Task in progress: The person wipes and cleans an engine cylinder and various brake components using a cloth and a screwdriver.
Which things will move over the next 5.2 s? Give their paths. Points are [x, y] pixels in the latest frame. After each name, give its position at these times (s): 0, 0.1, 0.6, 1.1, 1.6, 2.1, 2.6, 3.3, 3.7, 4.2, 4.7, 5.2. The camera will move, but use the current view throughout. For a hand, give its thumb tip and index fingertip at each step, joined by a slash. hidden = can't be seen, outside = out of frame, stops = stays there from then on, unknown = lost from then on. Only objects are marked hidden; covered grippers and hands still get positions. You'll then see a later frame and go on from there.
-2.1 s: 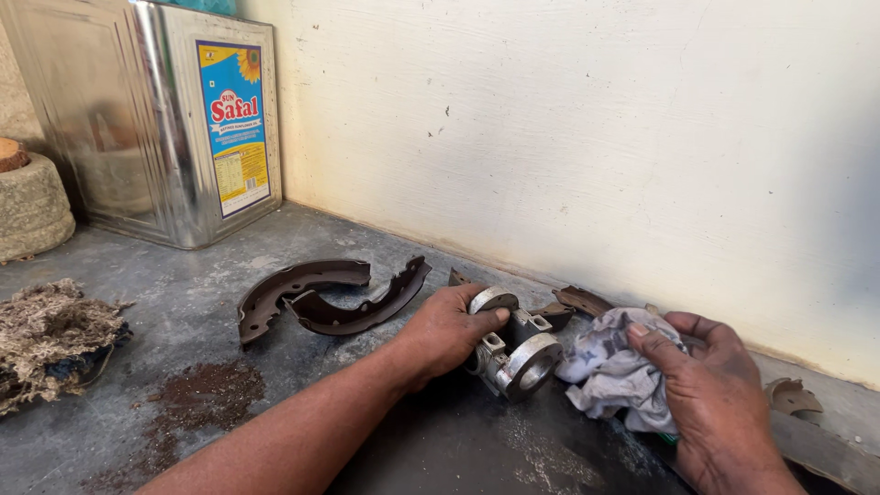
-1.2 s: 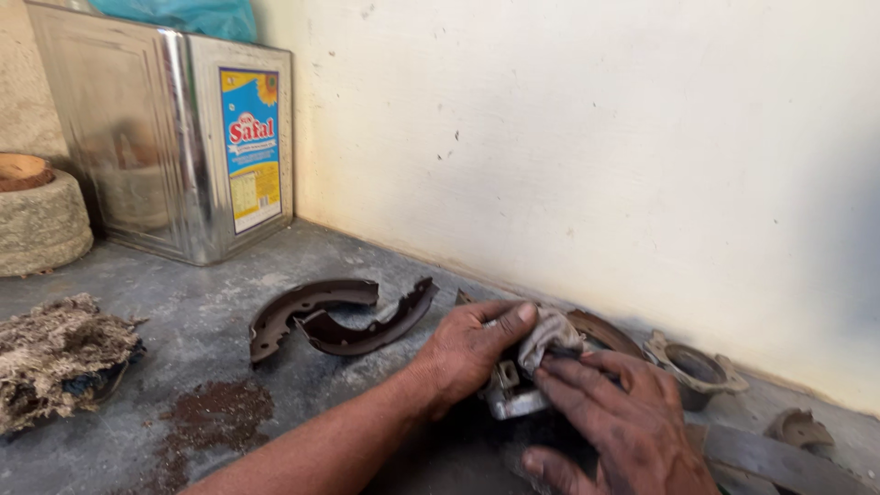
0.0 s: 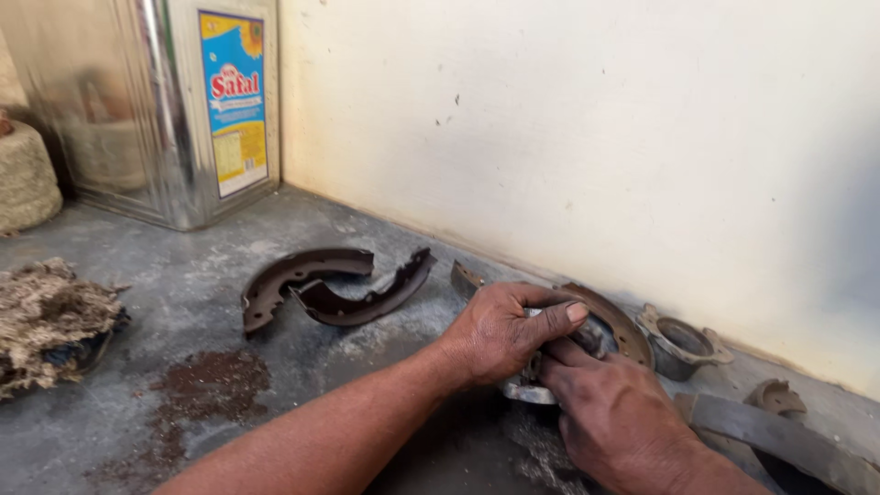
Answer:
grey metal engine cylinder: [536, 364] [537, 362] [539, 363] [541, 366] [537, 374] [481, 343] [475, 340] [505, 336] [520, 338] [506, 332] [519, 329] [520, 333]
light grey wiping cloth: [583, 340] [567, 367] [583, 332] [590, 339] [571, 394] [558, 420] [588, 413] [594, 392] [579, 381] [554, 397] stops
green and yellow screwdriver: hidden hidden hidden hidden hidden [702, 476] [702, 476] [702, 476] [702, 476] [635, 400] [779, 292] [604, 368]
left hand: [583, 312]/[570, 307] [584, 318]/[569, 311] [583, 310]/[572, 306] [587, 321]/[574, 312] [579, 324]/[570, 311] [477, 298]/[506, 289] [466, 284]/[493, 278] [505, 278]/[506, 280] [520, 287]/[509, 280] [505, 274]/[500, 269] [514, 272]/[506, 270] [520, 277]/[509, 273]
right hand: [570, 410]/[542, 382] [564, 406]/[537, 346] [568, 387]/[546, 360] [589, 399]/[564, 369] [569, 422]/[548, 384] [552, 422]/[557, 388] [580, 377]/[574, 373] [615, 379]/[615, 363] [542, 417]/[547, 370] [640, 422]/[644, 406] [686, 327]/[708, 295] [583, 375]/[599, 358]

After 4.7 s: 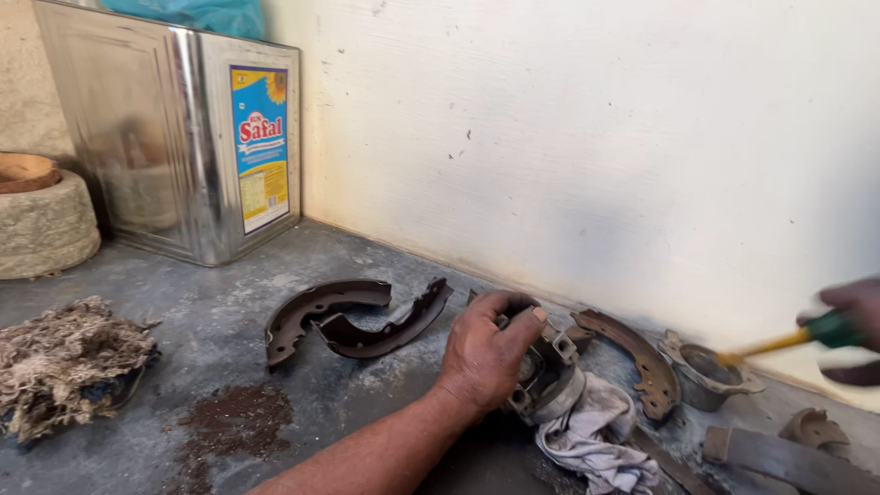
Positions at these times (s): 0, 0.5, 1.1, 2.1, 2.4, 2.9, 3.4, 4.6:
green and yellow screwdriver: [811, 333] [635, 413] [650, 411] [645, 418] [648, 414] [641, 439] [652, 429] [662, 409]
left hand: [538, 314]/[529, 310] [544, 319]/[532, 313] [546, 318]/[536, 312] [549, 320]/[545, 316] [549, 320]/[544, 318] [559, 327]/[546, 318] [554, 332]/[544, 325] [550, 333]/[550, 323]
right hand: [717, 369]/[737, 335] [613, 419]/[629, 401] [617, 394]/[630, 386] [605, 393]/[620, 388] [622, 390]/[632, 391] [599, 415]/[604, 416] [609, 398]/[612, 414] [614, 387]/[620, 401]

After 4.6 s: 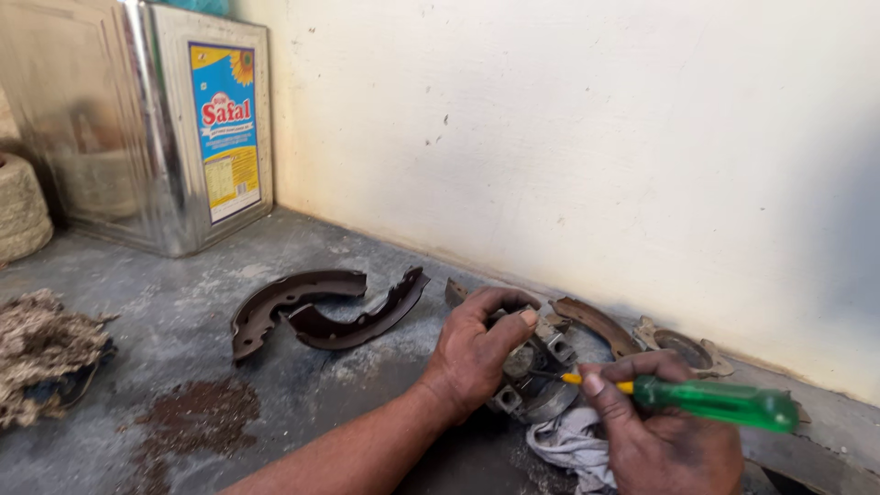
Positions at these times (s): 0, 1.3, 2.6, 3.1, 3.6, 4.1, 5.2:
grey metal engine cylinder: [535, 367] [537, 367] [539, 369] [545, 371] [543, 372] [545, 368] [549, 380]
green and yellow screwdriver: [641, 391] [632, 398] [638, 394] [643, 398] [631, 397] [617, 401] [695, 386]
left hand: [529, 316]/[530, 306] [526, 313]/[522, 305] [527, 332]/[523, 310] [535, 339]/[531, 312] [528, 341]/[535, 316] [530, 340]/[537, 315] [537, 339]/[546, 318]
right hand: [593, 370]/[599, 384] [590, 380]/[593, 390] [591, 370]/[599, 375] [596, 372]/[604, 389] [587, 378]/[592, 389] [579, 381]/[582, 392] [635, 371]/[650, 383]

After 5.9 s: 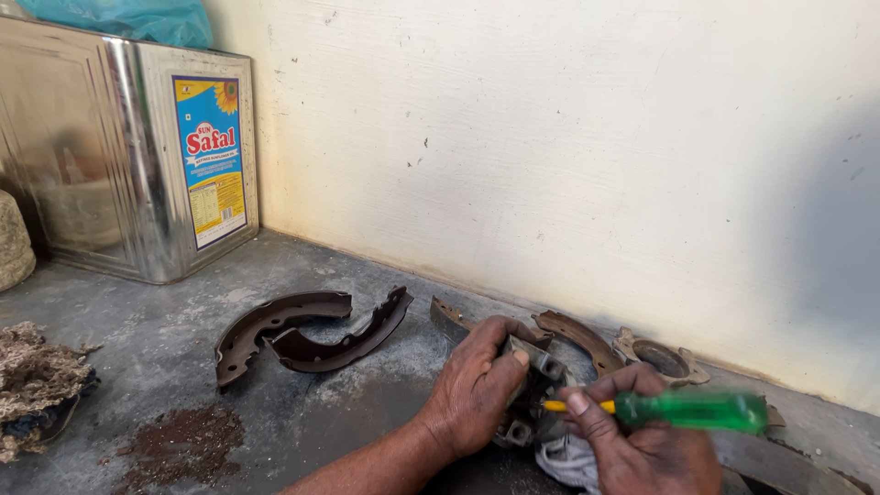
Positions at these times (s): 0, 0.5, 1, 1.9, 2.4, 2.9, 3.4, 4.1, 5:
grey metal engine cylinder: [531, 392] [534, 390] [501, 379] [509, 394] stops
green and yellow screwdriver: [623, 408] [608, 415] [640, 422] [604, 471] [569, 478] [566, 479] [574, 478] [568, 469] [577, 463]
left hand: [524, 354]/[524, 344] [532, 352]/[527, 333] [474, 349]/[488, 324] [495, 455]/[505, 347] [492, 455]/[513, 357] [480, 442]/[500, 352] [481, 437]/[499, 347] [483, 440]/[495, 347] [486, 450]/[493, 352]
right hand: [579, 392]/[584, 403] [575, 399]/[579, 407] [593, 402]/[599, 407] [557, 451]/[566, 449] [535, 466]/[533, 454] [526, 465]/[526, 454] [530, 460]/[528, 445] [531, 458]/[529, 450] [528, 441]/[534, 424]

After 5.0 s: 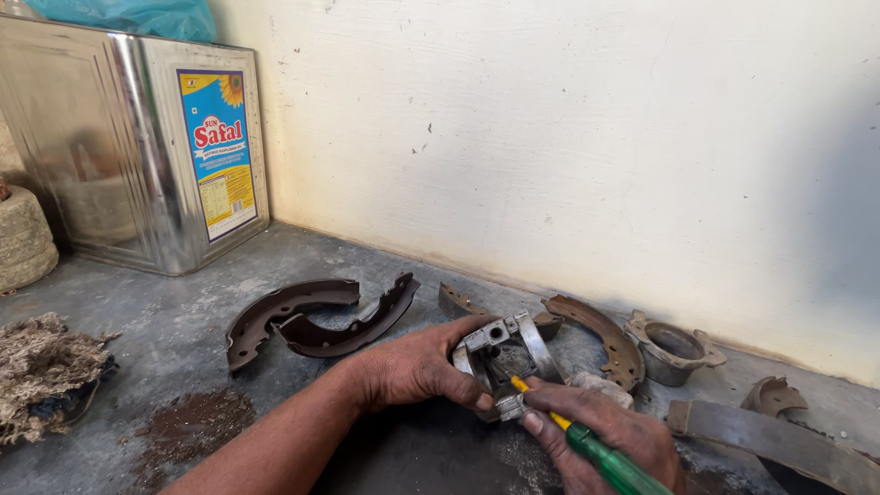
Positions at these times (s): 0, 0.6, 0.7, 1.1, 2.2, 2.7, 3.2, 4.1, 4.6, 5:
grey metal engine cylinder: [505, 364] [502, 360] [505, 363] [504, 358] [495, 362] [485, 351] [499, 358] stops
green and yellow screwdriver: [576, 433] [582, 422] [578, 425] [571, 425] [555, 446] [535, 421] [556, 419] [570, 408] [548, 431] [544, 430]
left hand: [482, 419]/[494, 329] [478, 411]/[493, 324] [479, 411]/[497, 324] [474, 405]/[494, 319] [472, 439]/[469, 327] [480, 425]/[476, 327] [493, 430]/[491, 338] [489, 428]/[494, 337] stops
right hand: [527, 413]/[533, 397] [538, 396]/[538, 389] [530, 402]/[533, 383] [521, 400]/[520, 383] [530, 436]/[529, 411] [500, 389]/[507, 384] [514, 406]/[522, 387] [526, 393]/[527, 399] [511, 412]/[516, 395] [510, 413]/[516, 395]

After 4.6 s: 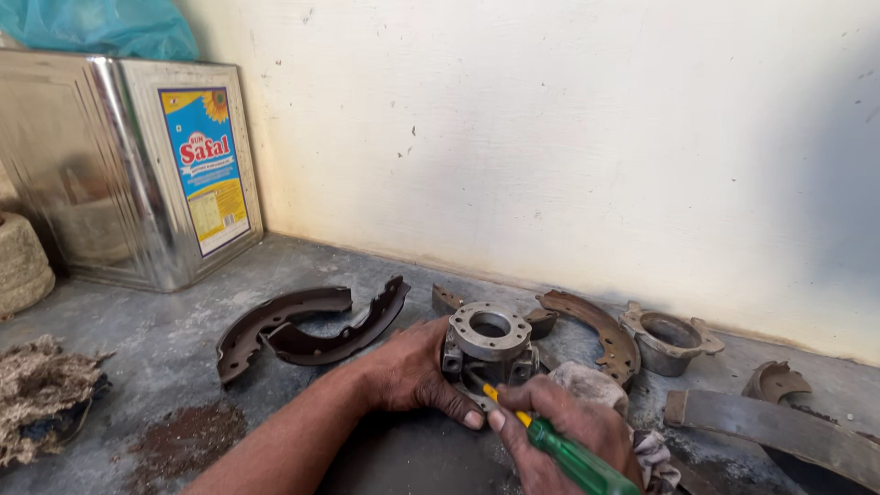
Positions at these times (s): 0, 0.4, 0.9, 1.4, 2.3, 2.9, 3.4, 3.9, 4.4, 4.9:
light grey wiping cloth: [594, 393] [594, 393] [594, 393] [594, 393] [594, 393] [594, 393] [594, 393] [594, 393] [594, 393] [517, 387]
green and yellow screwdriver: [536, 429] [532, 428] [536, 426] [557, 431] [571, 403] [608, 419] [591, 395] [726, 372] [705, 417] [684, 459]
left hand: [477, 431]/[483, 338] [479, 432]/[488, 338] [482, 430]/[471, 336] [485, 425]/[466, 327] [477, 420]/[475, 328] [479, 413]/[472, 325] [477, 390]/[468, 323] [473, 413]/[462, 326] [470, 416]/[462, 319] [467, 399]/[476, 323]
right hand: [499, 412]/[503, 394] [497, 412]/[504, 394] [494, 406]/[495, 395] [527, 413]/[525, 402] [539, 399]/[549, 389] [560, 401]/[568, 388] [554, 391]/[559, 380] [665, 354]/[661, 349] [653, 418]/[634, 404] [529, 385]/[523, 374]

